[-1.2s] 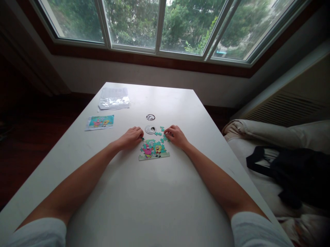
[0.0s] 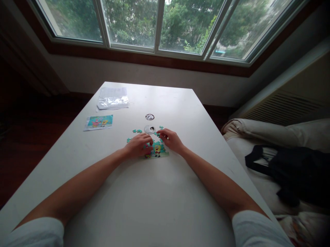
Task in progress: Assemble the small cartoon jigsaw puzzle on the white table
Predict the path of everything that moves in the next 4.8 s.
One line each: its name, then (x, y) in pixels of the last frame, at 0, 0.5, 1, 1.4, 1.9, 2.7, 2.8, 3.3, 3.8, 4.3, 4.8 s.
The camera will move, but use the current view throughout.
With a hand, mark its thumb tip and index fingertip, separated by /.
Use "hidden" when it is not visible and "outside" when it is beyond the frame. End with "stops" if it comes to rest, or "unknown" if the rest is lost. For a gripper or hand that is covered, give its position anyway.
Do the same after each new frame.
small turquoise jigsaw piece: hidden hidden (160, 134) (162, 137) (163, 143) (163, 143) (163, 143) (162, 142) hidden hidden hidden
left hand: (152, 147)/(152, 146) (148, 147)/(150, 145) (149, 150)/(153, 143) (149, 149)/(154, 145) (149, 151)/(154, 145) (149, 152)/(154, 145) (149, 151)/(154, 145) (149, 151)/(154, 145) (146, 140)/(149, 139) (139, 133)/(141, 130) (138, 133)/(139, 131)
right hand: (160, 136)/(156, 135) (163, 135)/(160, 135) (163, 135)/(160, 135) (163, 138)/(164, 138) (165, 144)/(165, 145) (165, 144)/(167, 144) (164, 144)/(167, 144) (165, 143)/(166, 144) (162, 138)/(162, 140) (157, 141)/(157, 143) (154, 146)/(152, 144)

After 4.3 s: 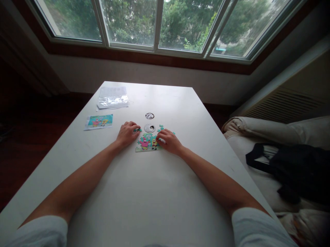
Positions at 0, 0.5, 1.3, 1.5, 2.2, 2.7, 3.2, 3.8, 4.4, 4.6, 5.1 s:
small turquoise jigsaw piece: (136, 130) (135, 129) (140, 129) (141, 129) (143, 133) (142, 138) (142, 138) (135, 130) hidden hidden hidden
left hand: (139, 132)/(141, 129) (138, 132)/(139, 130) (141, 130)/(141, 129) (142, 129)/(143, 127) (144, 132)/(145, 131) (143, 139)/(143, 139) (143, 139)/(143, 140) (135, 129)/(136, 129) (134, 129)/(135, 129) (133, 130)/(134, 129) (131, 136)/(132, 136)

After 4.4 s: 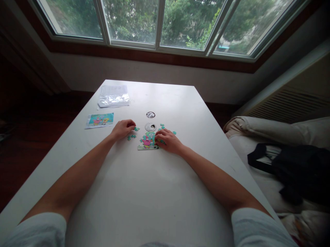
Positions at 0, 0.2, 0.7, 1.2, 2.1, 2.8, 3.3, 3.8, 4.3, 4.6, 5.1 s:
small turquoise jigsaw piece: (133, 136) (133, 136) (133, 134) (138, 136) (138, 135) (137, 134) (139, 136) (139, 134) (141, 139) stops
left hand: (135, 127)/(135, 127) (134, 128)/(135, 128) (132, 134)/(133, 135) (136, 137)/(140, 138) (137, 138)/(139, 138) (138, 137)/(139, 137) (137, 140)/(139, 139) (141, 137)/(141, 136) (142, 141)/(142, 139) stops

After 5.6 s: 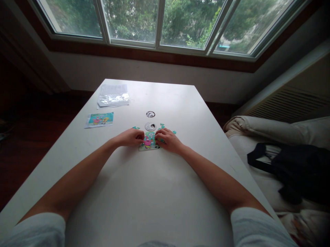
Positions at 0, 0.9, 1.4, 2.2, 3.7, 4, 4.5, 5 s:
left hand: (143, 142)/(142, 141) (143, 142)/(142, 143) (144, 142)/(141, 142) (143, 141)/(139, 140) (144, 136)/(142, 137) (143, 134)/(142, 135) (134, 126)/(137, 126) (130, 117)/(138, 119)
right hand: (157, 142)/(155, 140) (157, 141)/(155, 141) (157, 142)/(155, 141) (156, 142)/(155, 141) (168, 131)/(166, 128) (166, 132)/(163, 129) (169, 130)/(165, 128) (164, 132)/(160, 131)

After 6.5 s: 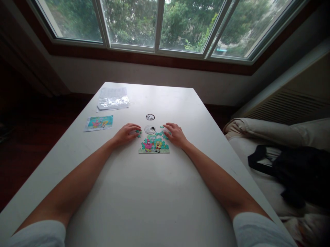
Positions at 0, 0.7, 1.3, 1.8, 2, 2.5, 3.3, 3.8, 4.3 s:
left hand: (139, 134)/(142, 132) (136, 132)/(139, 132) (134, 132)/(139, 132) (132, 131)/(135, 133) (133, 132)/(136, 132) (136, 132)/(140, 131) (139, 136)/(140, 135) stops
right hand: (166, 132)/(163, 127) (163, 137)/(160, 133) stops

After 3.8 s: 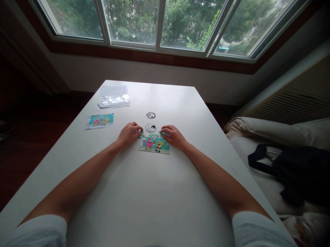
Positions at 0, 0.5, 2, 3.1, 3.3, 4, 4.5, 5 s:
small turquoise jigsaw piece: (141, 133) (141, 134) (142, 141) (142, 141) (142, 141) (142, 142) (142, 142) hidden
left hand: (141, 133)/(143, 131) (140, 135)/(142, 133) (143, 143)/(141, 143) (143, 144)/(140, 144) (143, 144)/(140, 144) (142, 144)/(140, 145) (143, 145)/(140, 144) (154, 148)/(156, 145)
right hand: (163, 135)/(160, 133) (163, 135)/(160, 133) (158, 145)/(156, 136) (158, 145)/(155, 136) (158, 145)/(155, 136) (158, 145)/(155, 136) (158, 144)/(155, 136) (173, 125)/(171, 126)

